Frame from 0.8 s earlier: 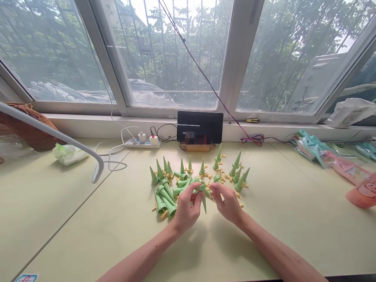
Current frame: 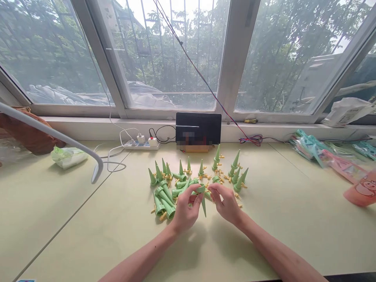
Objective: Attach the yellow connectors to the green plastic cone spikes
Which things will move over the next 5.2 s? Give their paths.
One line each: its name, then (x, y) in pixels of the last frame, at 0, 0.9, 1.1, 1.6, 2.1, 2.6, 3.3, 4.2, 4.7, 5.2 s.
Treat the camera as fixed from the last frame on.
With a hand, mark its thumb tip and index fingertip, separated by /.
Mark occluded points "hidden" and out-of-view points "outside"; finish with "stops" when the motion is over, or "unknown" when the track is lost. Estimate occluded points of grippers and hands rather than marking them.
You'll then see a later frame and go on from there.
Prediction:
right hand: (213, 189)/(209, 195) (211, 189)/(208, 194) (212, 189)/(207, 193) (211, 190)/(207, 193) (211, 189)/(209, 195) (214, 187)/(210, 186) (218, 186)/(223, 199) (211, 191)/(211, 184) (211, 190)/(209, 188) (211, 189)/(211, 189)

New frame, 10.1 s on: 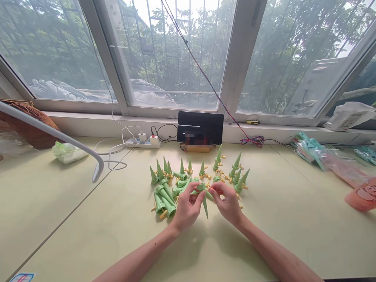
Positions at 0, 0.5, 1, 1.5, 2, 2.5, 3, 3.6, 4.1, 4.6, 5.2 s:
green plastic cone spike: (204, 198) (203, 197) (204, 195) (203, 191) stops
left hand: (205, 191)/(204, 188) (205, 190)/(202, 187) (202, 188)/(199, 185) (203, 188)/(199, 188) (206, 191)/(204, 192) (207, 193)/(207, 195) stops
right hand: (211, 189)/(210, 193) (210, 189)/(210, 191) (209, 190)/(205, 192) (203, 198)/(201, 190) (203, 199)/(202, 180) (202, 202)/(201, 181) (202, 201)/(202, 194) (203, 200)/(205, 197) (205, 201)/(207, 199) (204, 201)/(205, 199) (203, 203)/(202, 193)

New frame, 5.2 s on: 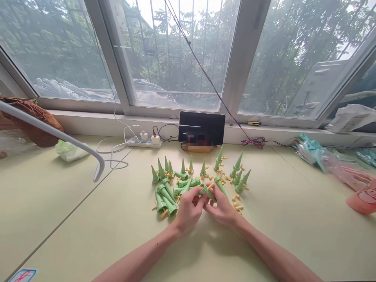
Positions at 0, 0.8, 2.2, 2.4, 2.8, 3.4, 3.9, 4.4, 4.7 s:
left hand: (208, 194)/(209, 197) (205, 195)/(205, 193) (205, 197)/(205, 187) (204, 196)/(206, 187) (204, 196)/(209, 188) stops

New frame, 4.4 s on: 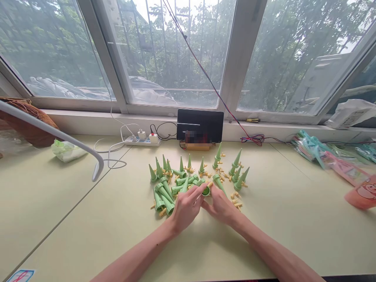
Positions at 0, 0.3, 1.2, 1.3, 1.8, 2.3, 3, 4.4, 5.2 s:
left hand: (200, 194)/(209, 186) (200, 193)/(209, 186) (199, 195)/(212, 188) (200, 196)/(211, 189) (205, 200)/(213, 190) (203, 191)/(202, 206) (207, 191)/(207, 210) (207, 194)/(200, 203) (207, 195)/(199, 203)
right hand: (201, 199)/(203, 193) (201, 199)/(203, 194) (204, 195)/(209, 198) (206, 194)/(209, 199) (208, 195)/(211, 199) (205, 190)/(211, 195) (210, 194)/(211, 198) (205, 198)/(204, 196) (204, 199)/(209, 199)

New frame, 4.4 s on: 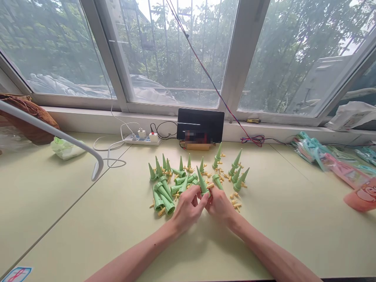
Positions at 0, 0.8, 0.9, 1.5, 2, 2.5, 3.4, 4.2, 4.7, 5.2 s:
green plastic cone spike: (203, 186) (203, 186) (203, 186) (203, 186) (203, 186) (204, 187) (205, 187) (206, 188) (208, 187) (210, 189)
left hand: (207, 194)/(200, 202) (206, 195)/(198, 202) (206, 195)/(198, 202) (206, 194)/(202, 197) (206, 194)/(202, 198) (206, 194)/(201, 197) (205, 193)/(206, 181) (204, 193)/(206, 179) (195, 193)/(206, 178) (200, 192)/(207, 181)
right hand: (204, 197)/(204, 196) (204, 198)/(208, 199) (203, 199)/(208, 199) (203, 199)/(210, 200) (204, 199)/(210, 200) (206, 200)/(211, 201) (205, 200)/(212, 201) (205, 204)/(211, 202) (199, 199)/(214, 203) (202, 191)/(214, 199)

